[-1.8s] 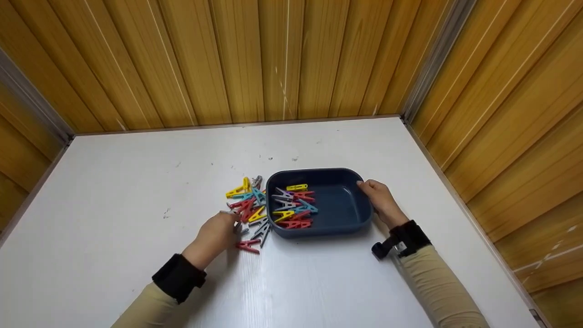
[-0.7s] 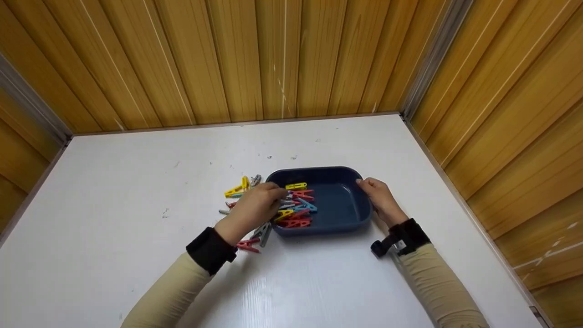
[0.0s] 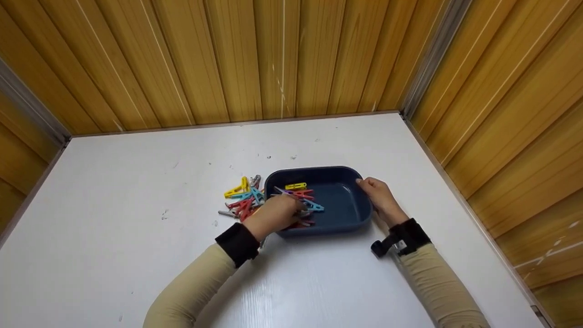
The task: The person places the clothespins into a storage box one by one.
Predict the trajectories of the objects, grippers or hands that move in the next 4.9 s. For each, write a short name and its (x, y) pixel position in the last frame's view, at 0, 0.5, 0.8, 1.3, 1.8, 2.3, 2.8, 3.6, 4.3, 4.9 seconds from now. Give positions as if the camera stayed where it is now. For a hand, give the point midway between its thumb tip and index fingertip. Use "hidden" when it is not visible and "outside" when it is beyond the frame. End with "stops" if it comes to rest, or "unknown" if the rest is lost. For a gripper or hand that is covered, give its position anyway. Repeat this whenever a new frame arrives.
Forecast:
red clothespin: (248, 246) (248, 246) (248, 246) (248, 246) (250, 246) (249, 248) (252, 243) (278, 214) (305, 216) (320, 220)
left hand: (308, 218) (304, 208) (289, 212) (254, 242) (253, 249) (254, 252) (257, 250) (287, 218) (310, 214) (320, 216)

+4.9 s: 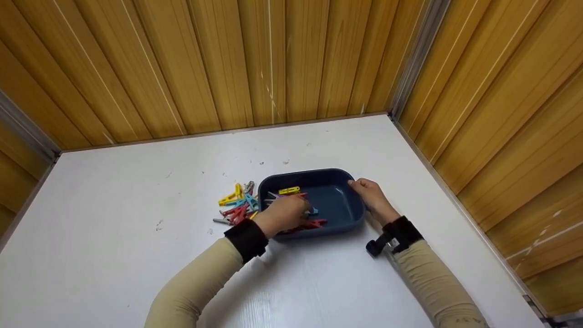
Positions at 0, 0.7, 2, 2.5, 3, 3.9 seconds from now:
gray clothespin: (253, 231) (253, 231) (257, 229) (250, 228) (281, 190) (300, 186)
left hand: (314, 219) (276, 206) (257, 246) (249, 241) (283, 195) (302, 191)

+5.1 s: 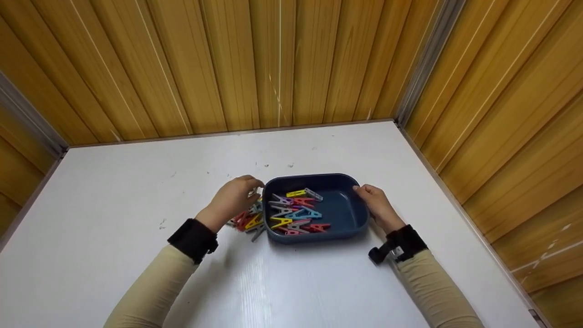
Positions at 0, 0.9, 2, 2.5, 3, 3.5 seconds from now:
red clothespin: hidden (237, 212) (277, 186) (308, 203) (315, 208) (317, 207)

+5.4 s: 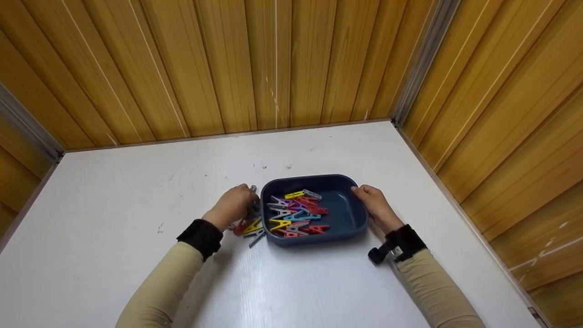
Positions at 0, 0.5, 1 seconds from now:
teal clothespin: (252, 202) (247, 185) (284, 189)
left hand: (253, 209) (252, 191) (285, 192)

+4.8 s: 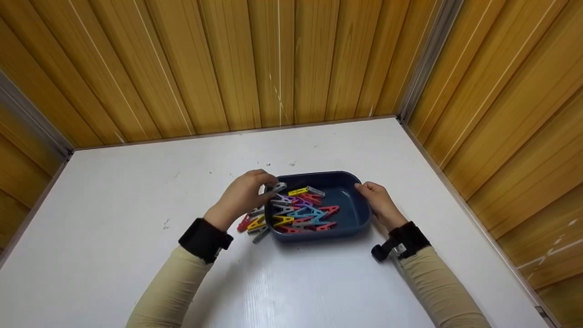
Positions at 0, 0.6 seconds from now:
gray clothespin: (277, 188) (314, 196)
left hand: (281, 192) (315, 200)

